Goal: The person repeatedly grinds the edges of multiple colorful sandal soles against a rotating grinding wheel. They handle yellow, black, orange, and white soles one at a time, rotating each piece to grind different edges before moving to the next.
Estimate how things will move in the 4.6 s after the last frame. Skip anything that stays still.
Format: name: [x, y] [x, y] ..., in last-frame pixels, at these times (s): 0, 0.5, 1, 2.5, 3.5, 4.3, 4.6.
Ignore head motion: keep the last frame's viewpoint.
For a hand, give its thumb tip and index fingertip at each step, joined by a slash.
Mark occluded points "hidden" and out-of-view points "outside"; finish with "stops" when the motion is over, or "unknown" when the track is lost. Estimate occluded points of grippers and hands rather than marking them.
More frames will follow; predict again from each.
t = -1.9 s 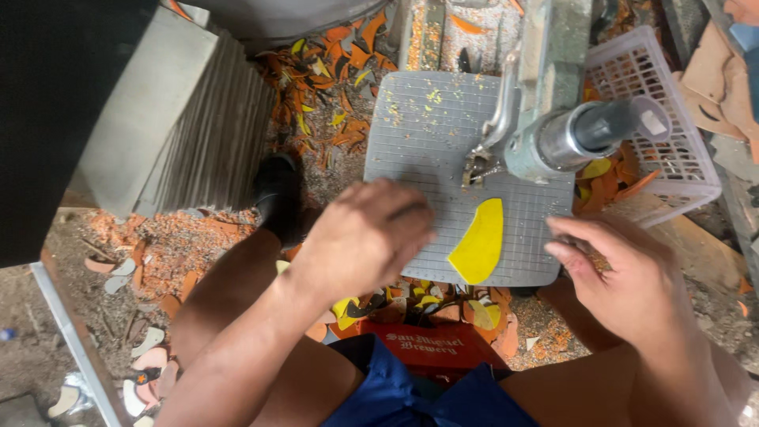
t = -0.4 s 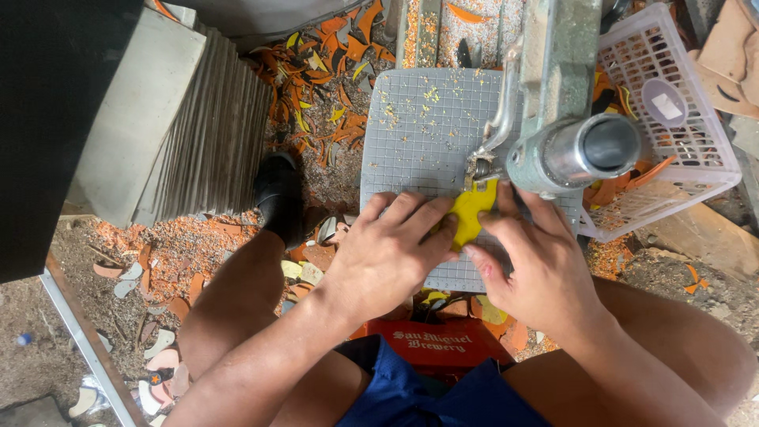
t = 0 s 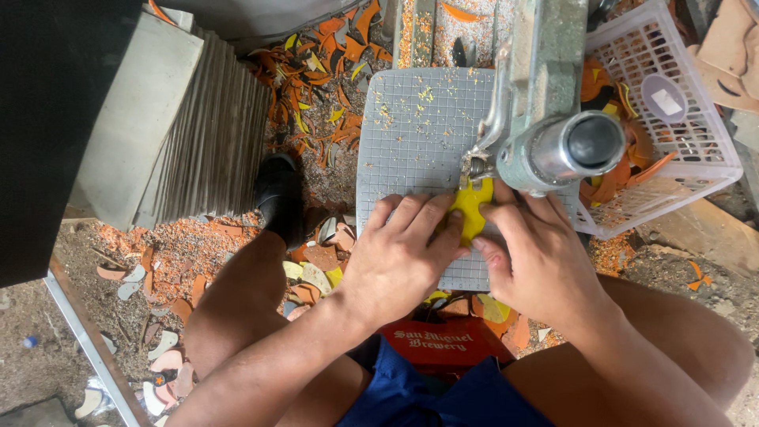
yellow curved sole piece: [471, 208] [472, 205] [474, 201] [473, 176] [466, 155] [461, 133] [460, 131]
left hand: [461, 254]/[455, 220] [470, 246]/[459, 210] [485, 236]/[467, 203] [435, 197]/[451, 155] [442, 194]/[447, 150] [439, 189]/[444, 146] [437, 188]/[443, 142]
right hand: [488, 245]/[489, 213] [501, 237]/[490, 207] [511, 233]/[492, 195] [474, 210]/[491, 196] [484, 192]/[497, 182] [486, 182]/[499, 163] [486, 179]/[501, 159]

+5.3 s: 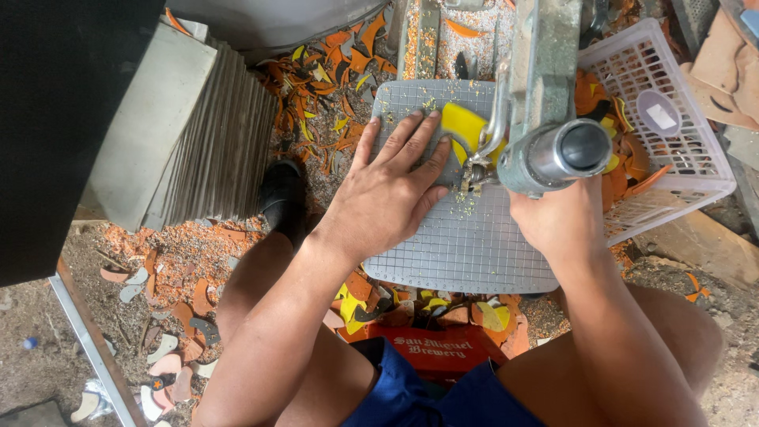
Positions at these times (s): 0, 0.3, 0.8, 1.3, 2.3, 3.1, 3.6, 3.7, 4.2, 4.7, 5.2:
yellow curved sole piece: [473, 129] [483, 114] hidden hidden [604, 156] stops
yellow curved sole piece: hidden hidden hidden hidden [483, 226] [465, 220] [465, 217] [466, 217] [466, 214] stops
left hand: [443, 195]/[446, 145] [427, 169]/[464, 151] [357, 123]/[336, 78] [351, 159]/[340, 136] [420, 234]/[420, 220] [442, 259]/[429, 242] [444, 254]/[431, 239] [444, 254]/[431, 239] [447, 251]/[431, 240] [459, 250]/[444, 243] [460, 246]/[449, 233]
right hand: [505, 178]/[517, 154] [528, 157]/[538, 139] [539, 228]/[553, 217] [445, 301]/[439, 279] [504, 252]/[512, 208] [482, 243]/[481, 221] [486, 235]/[481, 219] [487, 233]/[482, 219] [493, 225]/[485, 215] [496, 221]/[490, 213] [496, 214]/[485, 207]

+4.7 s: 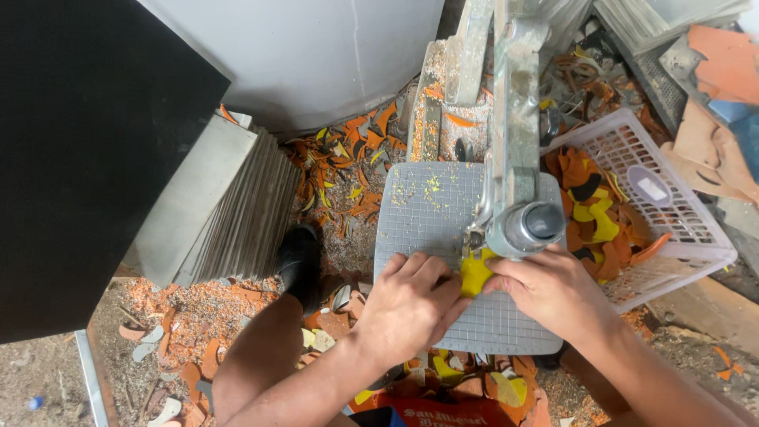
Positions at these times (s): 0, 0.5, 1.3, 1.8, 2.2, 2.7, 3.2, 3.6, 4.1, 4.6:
yellow curved sole piece: [474, 272] [475, 268] [478, 265] [471, 263] [467, 254] [464, 248] [464, 236] [462, 227] [460, 219] [455, 213]
left hand: [464, 305]/[450, 297] [466, 302]/[455, 289] [475, 292]/[459, 281] [431, 264]/[447, 241] [433, 261]/[452, 233] [438, 257]/[453, 225] [441, 259]/[449, 224] [439, 258]/[447, 223] [439, 257]/[445, 222] [438, 255]/[440, 222]
right hand: [499, 279]/[494, 272] [499, 273]/[489, 266] [502, 259]/[495, 250] [454, 295]/[480, 275] [463, 291]/[480, 276] [464, 287]/[482, 265] [468, 279]/[479, 258] [474, 274]/[491, 260] [480, 266]/[495, 251] [485, 260]/[490, 239]

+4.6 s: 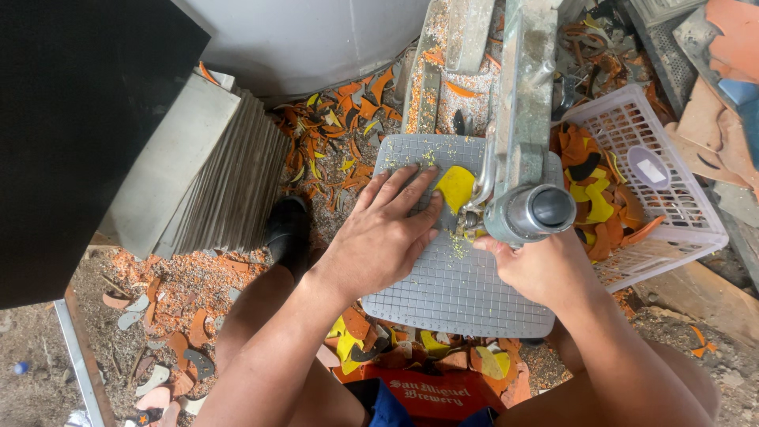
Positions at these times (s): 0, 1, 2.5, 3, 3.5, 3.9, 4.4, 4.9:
yellow curved sole piece: [458, 193] [565, 152] hidden [610, 194] stops
off-white curved sole piece: hidden hidden [452, 357] [472, 304] [469, 273] [460, 267] stops
left hand: [434, 236]/[438, 201] [395, 180]/[401, 167] [373, 200]/[366, 178] [372, 197]/[366, 174] [392, 237]/[390, 216] [434, 308]/[430, 283] [440, 300]/[436, 277] [439, 307]/[428, 290]
right hand: [483, 241]/[489, 220] [574, 181]/[582, 153] [480, 364]/[458, 346] [505, 320]/[487, 287] [494, 307]/[497, 269] [489, 286]/[478, 263] [490, 280]/[481, 261] [484, 286]/[479, 270]

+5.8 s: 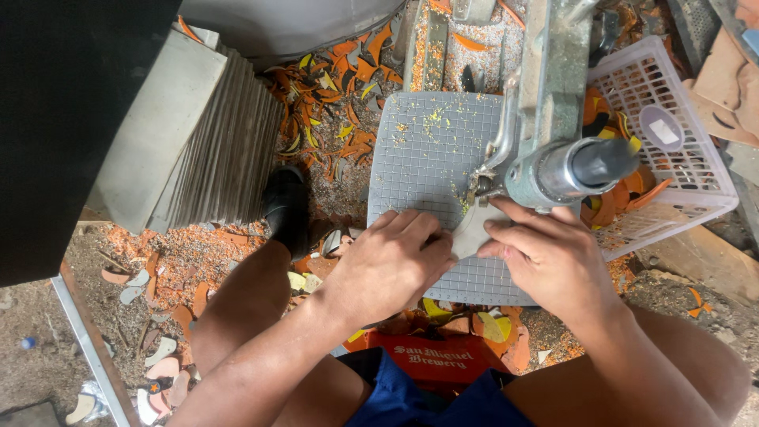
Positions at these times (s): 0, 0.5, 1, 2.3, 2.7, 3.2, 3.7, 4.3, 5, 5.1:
off-white curved sole piece: [473, 229] [476, 223] [475, 218] [489, 208] [490, 205] [484, 201] [482, 190] [479, 176] [470, 157] [470, 156]
left hand: [450, 268]/[444, 247] [457, 261]/[448, 244] [457, 256]/[449, 241] [481, 243]/[466, 231] [483, 236]/[466, 224] [458, 251]/[459, 184] [458, 252]/[456, 181] [459, 249]/[455, 178] [457, 242]/[452, 176] [456, 241]/[453, 175]
right hand: [495, 246]/[491, 232] [509, 226]/[495, 220] [511, 216]/[496, 205] [523, 191]/[507, 190] [520, 184]/[510, 178] [469, 236]/[503, 234] [472, 232]/[504, 214] [477, 222]/[503, 213] [489, 210]/[498, 187] [487, 207]/[498, 183]

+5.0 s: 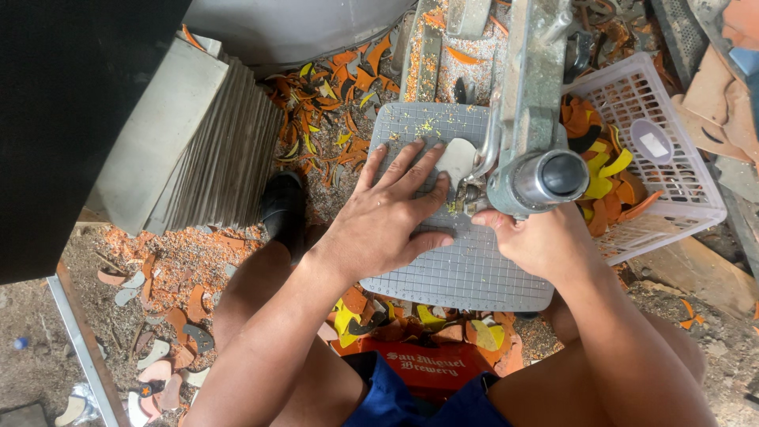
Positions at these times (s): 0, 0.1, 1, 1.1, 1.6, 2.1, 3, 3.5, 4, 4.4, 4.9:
off-white curved sole piece: [459, 165] [459, 164] [467, 134] [568, 112] hidden hidden hidden hidden [603, 158] [603, 158] hidden
yellow curved sole piece: hidden hidden hidden hidden hidden hidden [416, 321] [494, 302] [497, 253] [467, 252] [466, 252]
left hand: [448, 246]/[444, 183] [448, 245]/[444, 182] [444, 195]/[457, 178] [438, 187]/[445, 174] [330, 124]/[308, 81] [331, 161]/[318, 135] [345, 173]/[337, 146] [356, 179]/[349, 154] [403, 220]/[397, 205] [443, 297]/[426, 275] [441, 291]/[427, 267]
right hand: [479, 216]/[488, 194] [478, 214]/[488, 190] [514, 159]/[522, 126] [559, 136]/[583, 109] [492, 265]/[494, 255] [403, 311]/[402, 298] [412, 317]/[406, 300] [518, 292]/[503, 278] [518, 278]/[506, 241] [490, 274]/[482, 249] [474, 276]/[498, 247]

